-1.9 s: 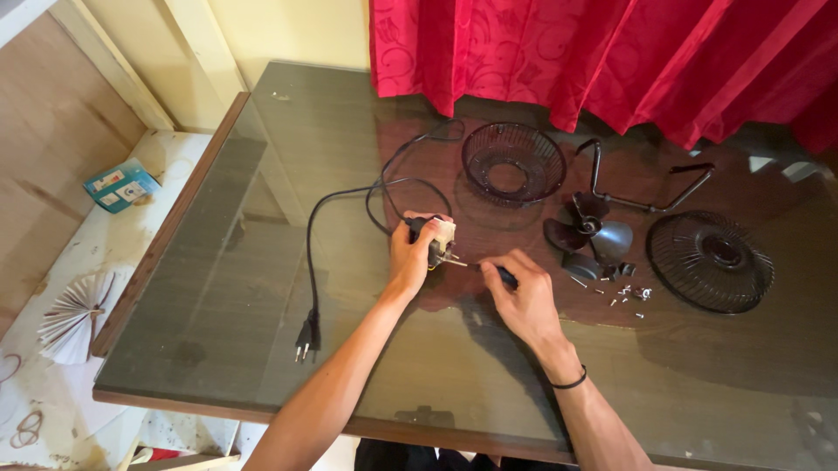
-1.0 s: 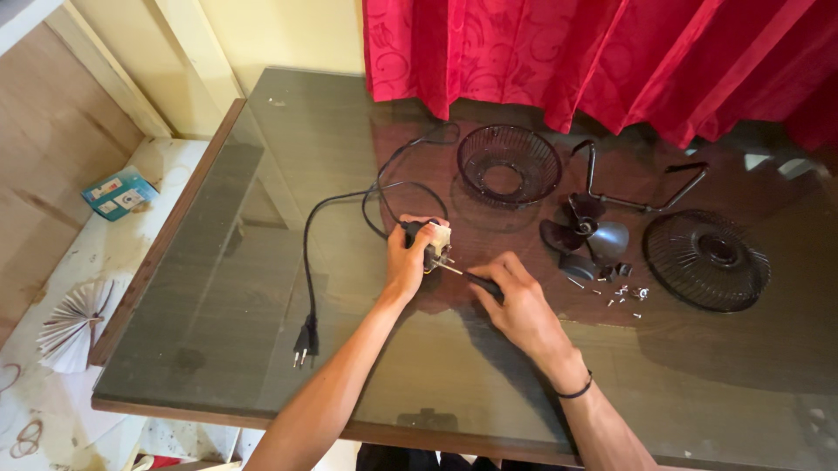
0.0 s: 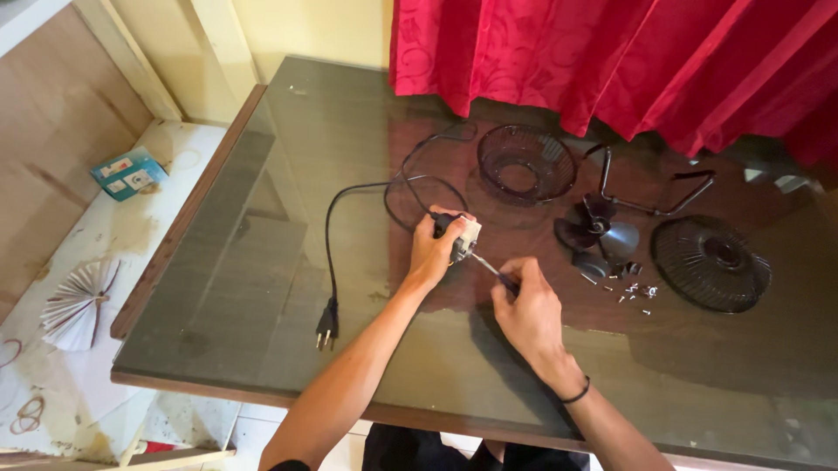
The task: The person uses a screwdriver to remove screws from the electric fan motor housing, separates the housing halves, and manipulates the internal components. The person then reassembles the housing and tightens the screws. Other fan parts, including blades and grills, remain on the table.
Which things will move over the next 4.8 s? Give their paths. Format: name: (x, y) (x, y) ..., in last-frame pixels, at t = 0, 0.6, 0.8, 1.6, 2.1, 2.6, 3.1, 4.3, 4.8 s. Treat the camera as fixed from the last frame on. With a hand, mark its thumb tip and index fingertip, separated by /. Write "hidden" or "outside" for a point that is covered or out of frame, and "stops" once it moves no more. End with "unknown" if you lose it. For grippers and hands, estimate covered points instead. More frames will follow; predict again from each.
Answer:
black-handled screwdriver: (500, 276) (493, 273) (508, 282) (532, 287) (501, 283) (583, 282) stops
fan motor with cream coil: (463, 238) (468, 240) (463, 236) (459, 235) (457, 236) (458, 238) (457, 239) (478, 250) (477, 257)
round black motor housing cover: (444, 229) (447, 229) (443, 228) (440, 233) (439, 231) (440, 231) (439, 231) (457, 247) (446, 228)
long silver screw: hidden (476, 263) (488, 273) (509, 268) (507, 262) (566, 276) (591, 284) stops
left hand: (462, 220)/(462, 218) (465, 223)/(467, 220) (458, 219)/(458, 219) (450, 215)/(454, 217) (452, 216)/(456, 219) (451, 216)/(455, 221) (448, 218)/(452, 220) (462, 226)/(471, 231) (430, 196)/(467, 217)
right hand: (495, 277)/(503, 266) (470, 266)/(476, 257) (487, 272)/(497, 265) (510, 284)/(522, 278) (503, 269)/(515, 267) (569, 284)/(576, 283) (591, 289)/(599, 286) (458, 263)/(485, 220) (461, 270)/(484, 236)

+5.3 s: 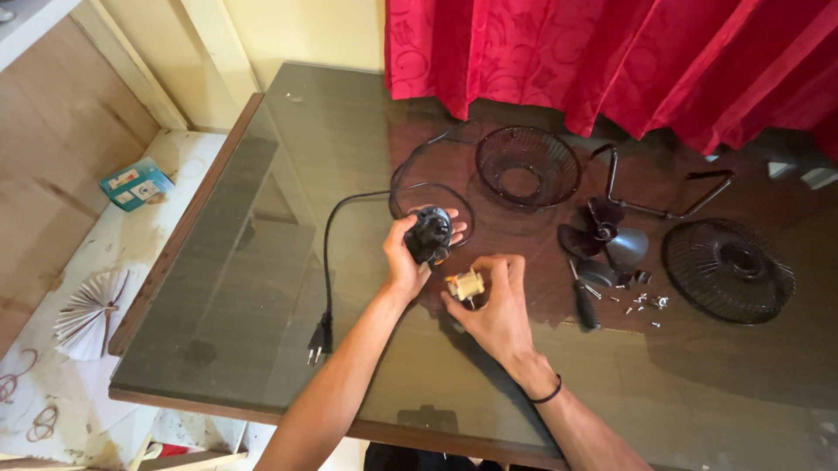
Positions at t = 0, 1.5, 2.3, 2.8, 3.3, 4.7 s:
fan motor with cream coil: (467, 287) (428, 314) stops
round black motor housing cover: (429, 235) (459, 242) (463, 251) stops
left hand: (409, 216)/(437, 210) (444, 217)/(467, 220) (451, 223)/(471, 228) (445, 219)/(467, 234) (460, 234)/(469, 240) (461, 239)/(466, 235)
right hand: (447, 296)/(477, 265) (476, 273)/(481, 267) (486, 257)/(489, 241) (481, 262)/(496, 247) (479, 265)/(482, 254) (478, 262)/(484, 255)

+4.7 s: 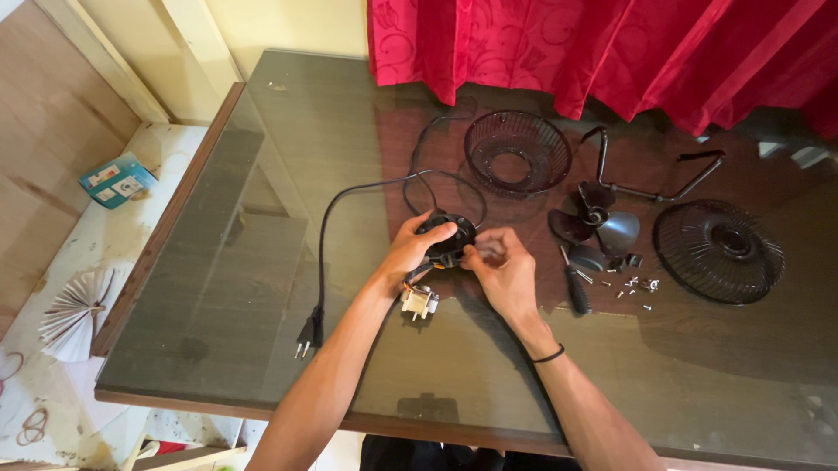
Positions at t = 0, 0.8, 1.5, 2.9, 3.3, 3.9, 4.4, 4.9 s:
round black motor housing cover: (448, 239) (445, 238) (446, 236) (447, 234) (443, 232) (444, 225) stops
left hand: (450, 226)/(456, 222) (448, 224)/(450, 224) (448, 225)/(450, 222) (451, 228)/(447, 225) (442, 220)/(449, 217) (429, 203)/(443, 208) (428, 204)/(418, 209) (448, 233)/(422, 211)

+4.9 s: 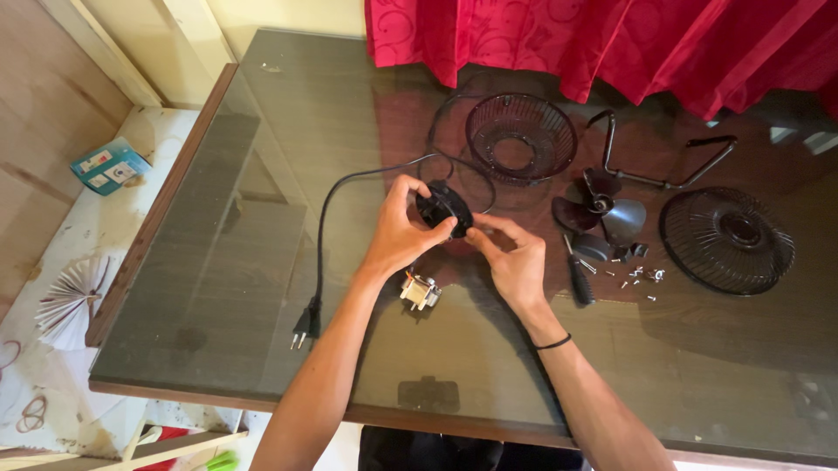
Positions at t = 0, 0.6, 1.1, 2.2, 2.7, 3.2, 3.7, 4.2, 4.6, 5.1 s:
fan motor with cream coil: (420, 292) (426, 280) (427, 267) (422, 223) (422, 223) (422, 223) (422, 223) (422, 223) (422, 223) (431, 231)
round black motor housing cover: (445, 211) (448, 208) (445, 209) (446, 180) stops
black power cord with plug: (369, 171) (369, 171) (369, 171) (375, 148) (364, 141) (364, 134) stops
left hand: (450, 223)/(423, 200) (437, 205)/(423, 185) (422, 196)/(427, 184) (343, 209)/(344, 192) (339, 174)/(345, 165) (368, 186)/(375, 182) (516, 281)/(519, 246) (514, 284)/(517, 261) (506, 280)/(511, 272) (447, 232)/(450, 217)
right hand: (473, 233)/(474, 217) (473, 233)/(484, 219) (423, 284)/(427, 243) (417, 275)/(425, 268) (341, 315)/(314, 273) (319, 283)/(313, 239) (514, 278)/(513, 259) (571, 244)/(538, 237) (539, 254)/(531, 247) (520, 270)/(529, 248)

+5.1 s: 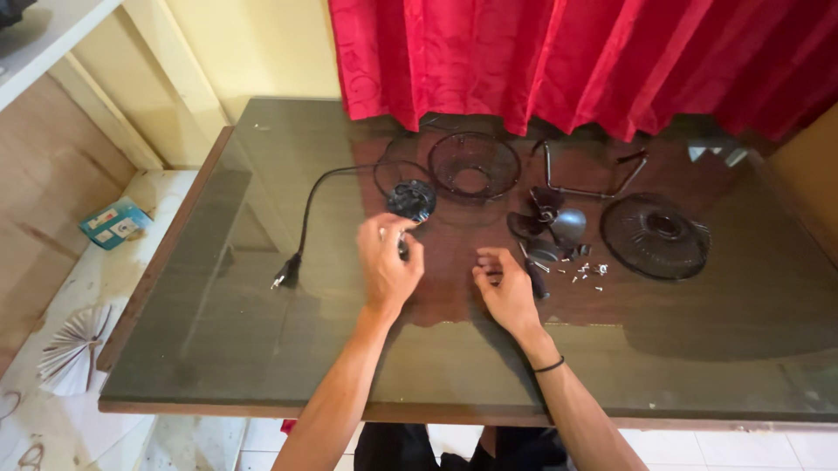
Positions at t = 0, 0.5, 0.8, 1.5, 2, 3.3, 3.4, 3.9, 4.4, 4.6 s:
fan motor with cream coil: (399, 242) (394, 236) (406, 240) (425, 240) stops
round black motor housing cover: (411, 201) (410, 200) (413, 198) (403, 219) (411, 232) stops
left hand: (410, 235)/(411, 222) (407, 231)/(384, 208) (421, 234)/(394, 214) (385, 221)/(371, 207) (390, 236)/(398, 229) (413, 242)/(416, 200) (412, 241)/(415, 198) (413, 240)/(417, 207) (402, 239)/(421, 211) (402, 236)/(420, 207)
right hand: (477, 270)/(483, 251) (409, 280)/(418, 237) (407, 265)/(420, 225) (419, 250)/(423, 221) (443, 228)/(429, 211) (433, 234)/(432, 217) (434, 235)/(432, 216) (434, 239)/(433, 216) stops

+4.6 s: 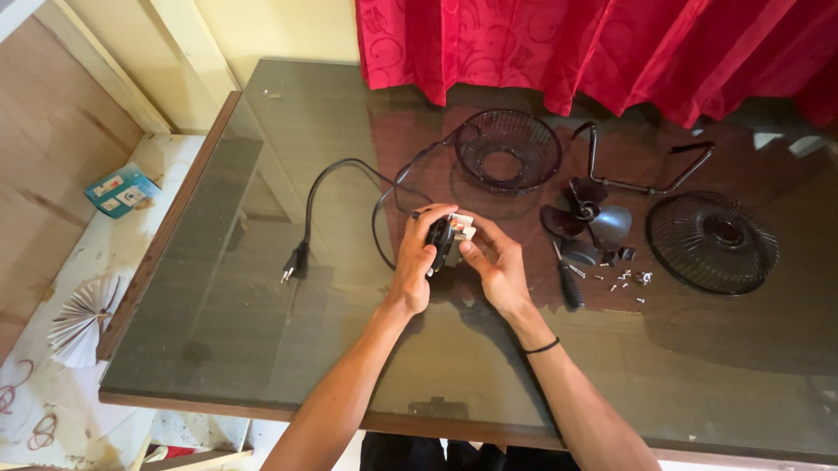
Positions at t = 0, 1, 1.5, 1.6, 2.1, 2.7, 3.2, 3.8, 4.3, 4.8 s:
fan motor with cream coil: (460, 235) (455, 235) (457, 235) (460, 237) (465, 227) (429, 216) stops
round black motor housing cover: (437, 241) (435, 234) (439, 235) (441, 234) (463, 220) (453, 214) (461, 221) (472, 223) (459, 233) (458, 235)
black power cord with plug: (350, 160) (346, 155) (351, 156) (355, 156) (359, 159) (386, 166) (388, 172) (393, 184) (394, 192) (393, 192)
left hand: (429, 248)/(450, 208) (455, 239)/(438, 204) (469, 261)/(449, 204) (464, 265)/(443, 197) (466, 252)/(435, 197) (447, 235)/(428, 204) (438, 242)/(435, 210) (435, 237)/(430, 200) (434, 237)/(437, 205) (426, 231)/(436, 202)
right hand: (462, 245)/(461, 215) (454, 246)/(470, 221) (505, 220)/(480, 224) (503, 219)/(482, 222) (495, 219)/(475, 214) (478, 234)/(486, 199) (488, 234)/(474, 202) (472, 253)/(486, 209) (453, 273)/(466, 221) (449, 272)/(464, 214)

